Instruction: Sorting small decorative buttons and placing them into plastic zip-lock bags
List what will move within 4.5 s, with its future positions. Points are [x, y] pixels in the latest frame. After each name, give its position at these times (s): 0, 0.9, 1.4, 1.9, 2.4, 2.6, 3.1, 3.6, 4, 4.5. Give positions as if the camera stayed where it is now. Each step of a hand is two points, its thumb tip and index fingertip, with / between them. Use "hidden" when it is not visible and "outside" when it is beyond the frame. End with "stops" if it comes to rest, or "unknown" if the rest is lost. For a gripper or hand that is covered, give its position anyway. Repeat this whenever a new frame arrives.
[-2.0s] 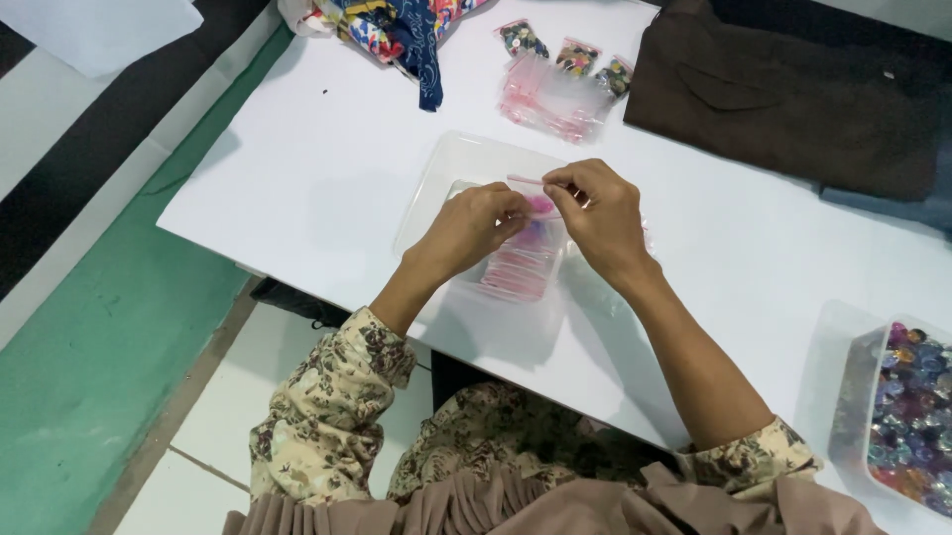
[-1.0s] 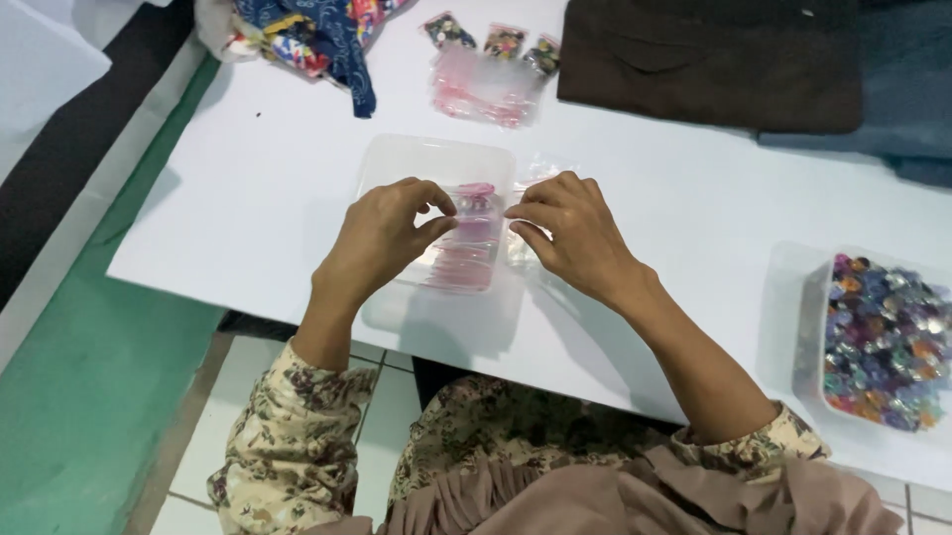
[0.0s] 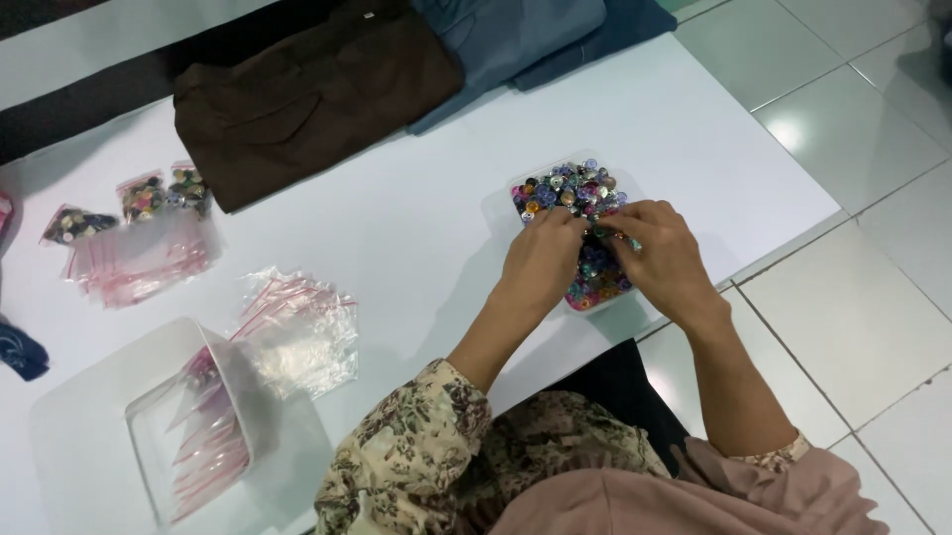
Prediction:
teal button: hidden hidden [493, 255] [416, 280] [419, 275] [416, 275] stops
teal button: hidden hidden [548, 239] [422, 275] stops
teal button: hidden hidden hidden hidden hidden hidden hidden hidden [492, 287] [413, 302]
teal button: hidden hidden hidden hidden hidden hidden hidden hidden [545, 268] [431, 290]
left hand: [575, 240]/[584, 230] [572, 260]/[574, 249] [494, 263]/[486, 246] [412, 288]/[405, 276] [421, 274]/[421, 263] [473, 272]/[475, 263] [559, 291]/[557, 276] [555, 279]/[554, 270] [489, 297]/[484, 280] [416, 311]/[408, 301]
right hand: [611, 241]/[604, 227] [597, 228]/[598, 220] [547, 239]/[547, 222] [427, 274]/[418, 267] [443, 277]/[432, 264] [492, 292]/[484, 281] [585, 269]/[577, 255] [584, 263]/[579, 249] [542, 273]/[540, 257] [428, 293]/[421, 282]

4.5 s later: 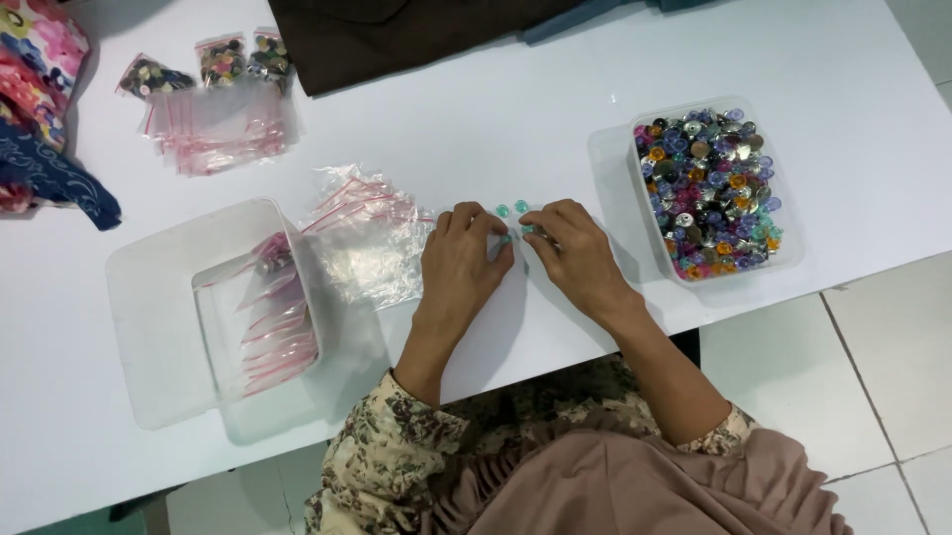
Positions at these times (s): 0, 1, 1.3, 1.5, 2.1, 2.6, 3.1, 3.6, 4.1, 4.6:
teal button: hidden hidden hidden hidden hidden [659, 220] [519, 262] stops
teal button: hidden hidden hidden hidden hidden [677, 226] [534, 261] [532, 262] [533, 256] [534, 250]
left hand: [505, 249]/[499, 236] [601, 239]/[604, 232] [738, 215]/[745, 206] [749, 204]/[751, 198] [745, 212]/[749, 194] [661, 224]/[653, 208] [515, 264]/[511, 254] [510, 257]/[508, 244] [649, 249]/[658, 240] [752, 238]/[747, 239]
right hand: [528, 232]/[524, 218] [751, 279]/[748, 265] [793, 236]/[792, 223] [780, 235]/[780, 214] [769, 231]/[768, 219] [682, 230]/[689, 218] [538, 263]/[534, 252] [539, 263]/[534, 243] [747, 268]/[750, 250] [771, 222]/[769, 213]

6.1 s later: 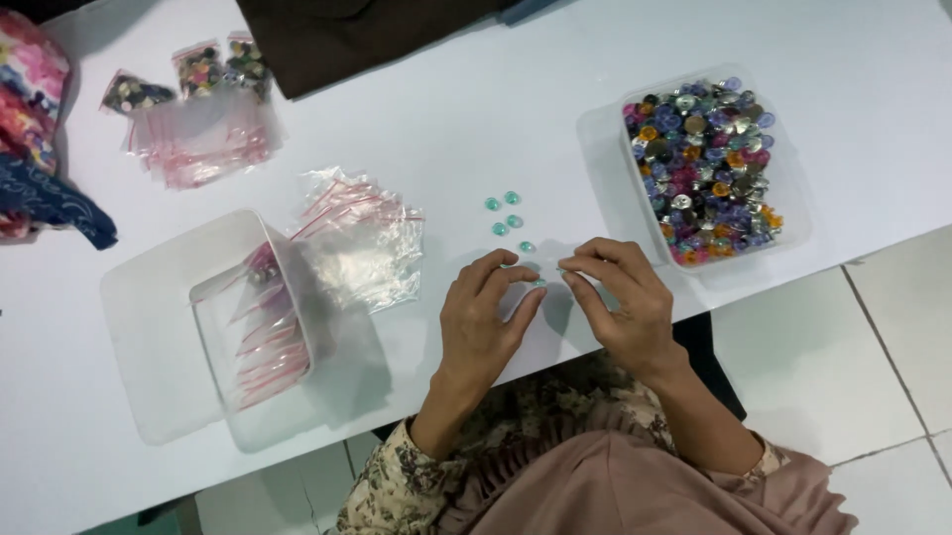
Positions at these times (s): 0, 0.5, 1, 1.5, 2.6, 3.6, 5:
teal button: [537, 281] [517, 284] [506, 283] stops
teal button: [562, 269] [533, 279] [531, 278] hidden hidden hidden [522, 280]
left hand: [541, 287]/[532, 275] [517, 288]/[508, 275] [523, 290]/[507, 268] [652, 125]/[652, 109] [623, 138]/[640, 119] [640, 113]/[637, 102] [462, 196]/[462, 184]
right hand: [564, 273]/[562, 259] [534, 277]/[527, 266] [544, 282]/[531, 271] [722, 112]/[732, 86] [676, 151]/[670, 124] [686, 154]/[683, 134] [496, 179]/[486, 168]

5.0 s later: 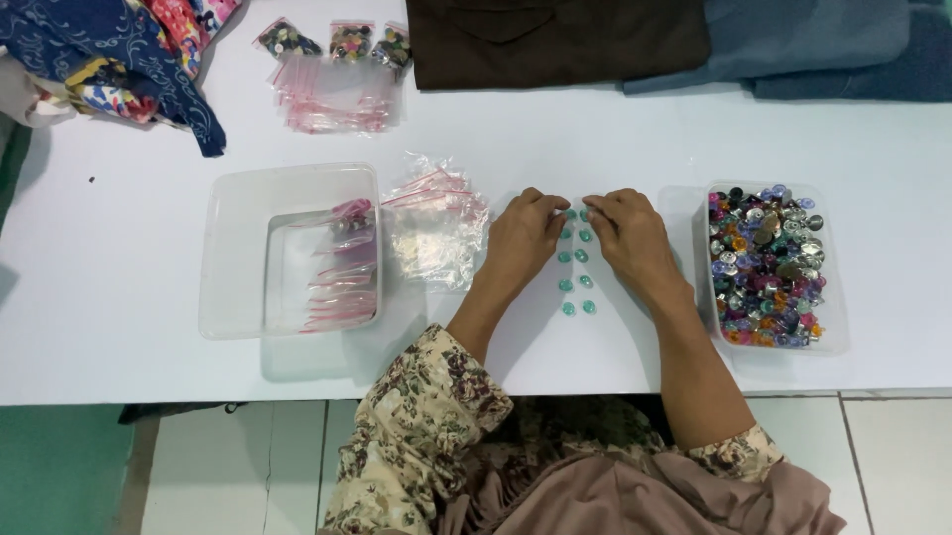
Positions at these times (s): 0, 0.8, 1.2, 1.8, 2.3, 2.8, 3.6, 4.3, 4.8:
clear zip bag with red seal: hidden hidden [436, 261] [423, 273] [510, 180] [551, 194] [576, 195] [565, 196] [544, 169]
teal button: [585, 215] [571, 231] [563, 241] [563, 241] hidden hidden hidden hidden hidden
left hand: [558, 218]/[561, 208] [484, 289]/[489, 281] [431, 324]/[435, 313] [399, 282]/[451, 273] [526, 170]/[535, 157] [556, 182]/[557, 174] [580, 214]/[584, 159] [586, 208]/[577, 160] [566, 183]/[543, 133]
right hand: [592, 214]/[585, 202] [518, 238]/[510, 234] [431, 275]/[433, 260] [444, 265]/[437, 257] [549, 233]/[541, 218] [579, 203]/[585, 174] [561, 214]/[569, 212] [582, 213]/[576, 187] [572, 208]/[574, 192]

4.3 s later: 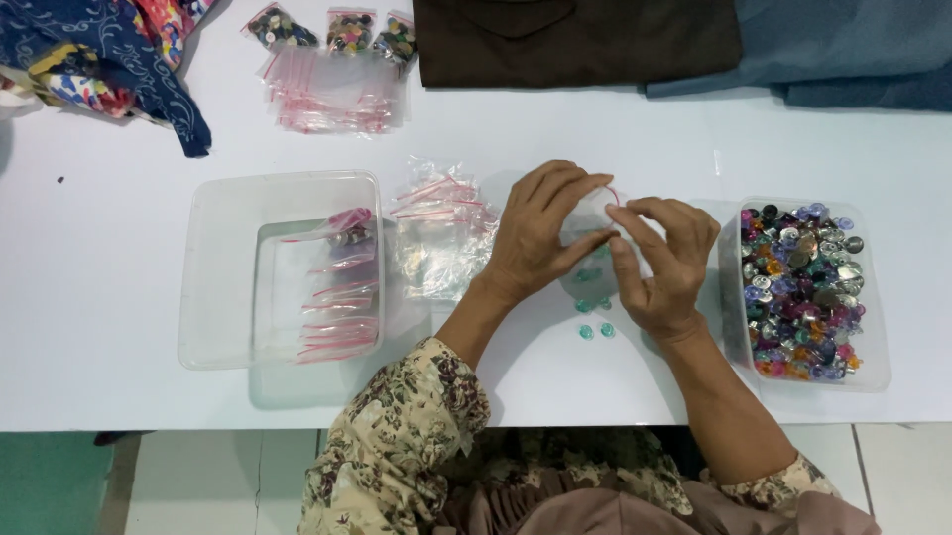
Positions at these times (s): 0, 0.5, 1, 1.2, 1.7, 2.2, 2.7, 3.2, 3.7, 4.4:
clear zip bag with red seal: [593, 217] [571, 187] [577, 194] [578, 195] [591, 210] [595, 213] [561, 175] [528, 180] [524, 184] [582, 216]
teal button: [584, 249] [584, 249] [584, 249] [584, 249] [584, 249] [584, 249] [584, 249] [585, 245] [586, 241] [618, 213]
teal button: [602, 251] [602, 251] [602, 251] [602, 251] [602, 251] [602, 251] [602, 251] hidden hidden [623, 214]
teal button: [588, 234] [588, 234] [604, 216] [611, 208] [624, 208] [599, 214] [574, 221] [548, 227] [540, 237] hidden
teal button: hidden hidden hidden [618, 209] [633, 210] [609, 214] [583, 218] [557, 223] [551, 232] hidden
left hand: [615, 229]/[608, 178] [595, 203]/[572, 148] [602, 211]/[585, 154] [603, 211]/[588, 155] [609, 222]/[603, 171] [611, 228]/[608, 178] [588, 196]/[565, 138] [486, 155]/[538, 130] [484, 160]/[541, 130] [602, 237]/[601, 178]
right hand: [614, 238]/[608, 209] [595, 225]/[597, 208] [595, 229]/[594, 223] [615, 208]/[614, 197] [634, 208]/[631, 193] [635, 209]/[632, 196] [632, 209]/[628, 195] [591, 252]/[575, 236] [597, 247]/[580, 234] [621, 213]/[616, 198]

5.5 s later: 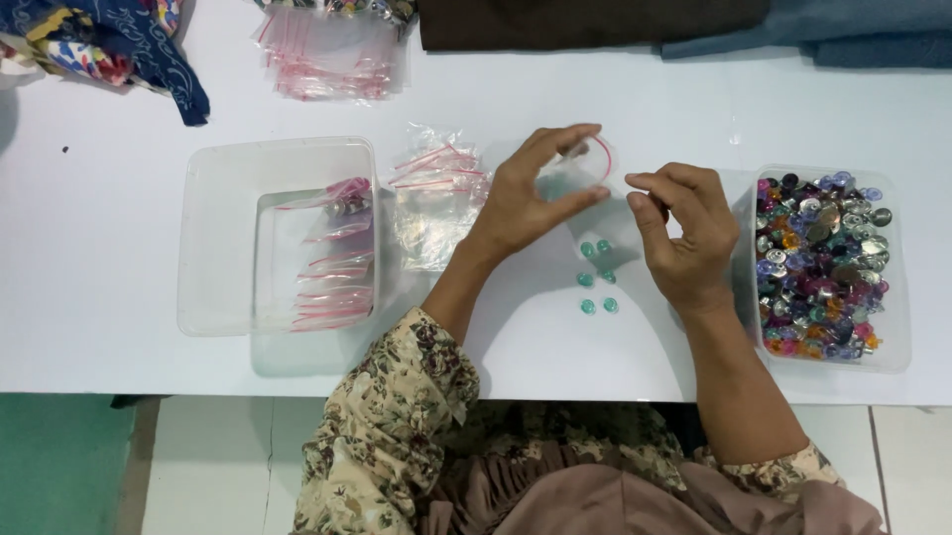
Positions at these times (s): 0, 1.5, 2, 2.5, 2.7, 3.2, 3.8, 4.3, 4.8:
clear zip bag with red seal: [577, 168] [596, 190] [594, 191] [604, 201] [602, 198] [532, 140] [549, 154] [598, 192] [599, 198]
teal button: [586, 248] [630, 193] [638, 200] [626, 196] hidden hidden hidden hidden hidden
teal button: [604, 247] [636, 194] [644, 203] [633, 199] hidden hidden hidden hidden hidden
teal button: [585, 279] [585, 279] [585, 279] [585, 279] [585, 279] [588, 276] [591, 273] [644, 201] [625, 205]
teal button: [607, 275] [607, 275] [607, 275] [607, 275] [607, 275] hidden hidden [650, 203] [630, 207]
left hand: [607, 200]/[596, 129] [616, 206]/[616, 148] [615, 206]/[615, 148] [621, 221]/[627, 161] [621, 219]/[622, 157] [503, 115]/[519, 86] [546, 140]/[546, 101] [624, 218]/[615, 148] [624, 222]/[619, 154]
right hand: [639, 189]/[634, 176] [633, 192]/[631, 178] [628, 195]/[629, 175] [620, 193]/[625, 175] [628, 191]/[632, 174] [587, 292]/[572, 263] [588, 273]/[588, 266] [642, 200]/[646, 189] [629, 206]/[626, 190]

